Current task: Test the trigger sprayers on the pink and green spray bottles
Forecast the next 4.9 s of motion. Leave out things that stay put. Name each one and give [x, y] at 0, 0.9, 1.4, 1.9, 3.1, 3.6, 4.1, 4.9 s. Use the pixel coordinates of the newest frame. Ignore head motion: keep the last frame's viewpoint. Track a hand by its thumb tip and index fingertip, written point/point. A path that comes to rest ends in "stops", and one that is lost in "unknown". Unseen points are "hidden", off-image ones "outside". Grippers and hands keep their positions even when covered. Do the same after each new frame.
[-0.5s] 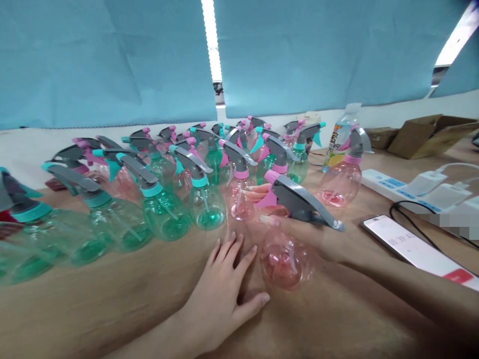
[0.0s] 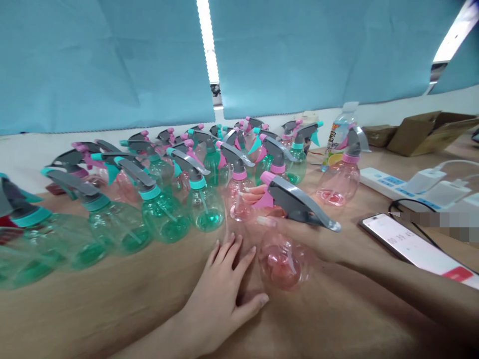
pink spray bottle: [284, 242] [287, 244] [288, 243] hidden [312, 184] [303, 178] stops
pink spray bottle: [341, 176] [341, 176] [341, 176] [341, 176] [341, 176] [341, 176] [341, 176] [361, 160]
left hand: [266, 298]/[257, 253] [266, 297]/[257, 253] [266, 296]/[256, 252] [268, 296]/[256, 252] [287, 271]/[289, 245] [301, 259]/[303, 237] [306, 252]/[311, 233] [327, 242]/[340, 234]
right hand: [258, 220]/[249, 214] [257, 223]/[258, 223] [262, 226]/[252, 211] unknown

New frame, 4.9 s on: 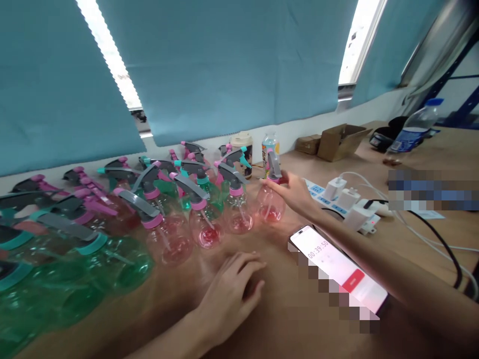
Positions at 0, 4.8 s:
left hand: [258, 282]/[269, 269] outside/[172, 325]

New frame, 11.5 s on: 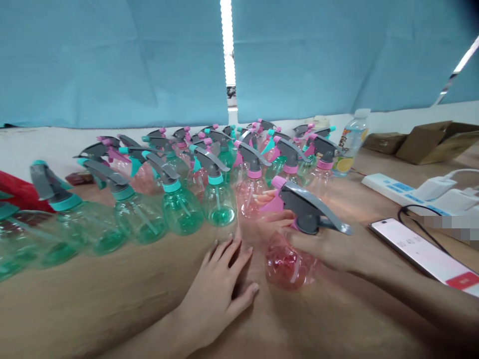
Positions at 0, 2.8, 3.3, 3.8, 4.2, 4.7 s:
pink spray bottle: [293, 246] hidden [309, 256] [407, 188] [369, 170] [358, 169]
left hand: [253, 286]/[253, 253] [253, 282]/[252, 251] [265, 282]/[261, 253] [311, 275]/[306, 246] [347, 261]/[335, 233] [358, 254]/[344, 228]

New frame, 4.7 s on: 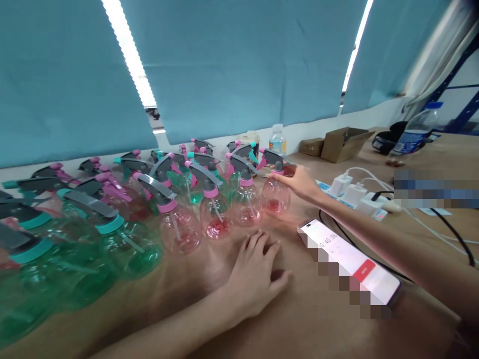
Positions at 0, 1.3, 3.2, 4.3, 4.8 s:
pink spray bottle: [276, 187] [253, 208] stops
left hand: [290, 276]/[280, 247] outside/[152, 350] unknown
right hand: [269, 176]/[273, 176] outside/[136, 349] unknown

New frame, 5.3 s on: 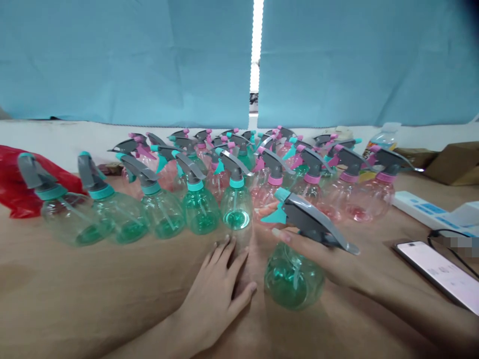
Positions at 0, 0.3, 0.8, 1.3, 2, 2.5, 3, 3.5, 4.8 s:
right hand: [279, 232]/[276, 229] [278, 234]/[278, 236] [276, 240]/[266, 218] [282, 241]/[262, 214] [287, 240]/[289, 251] unknown

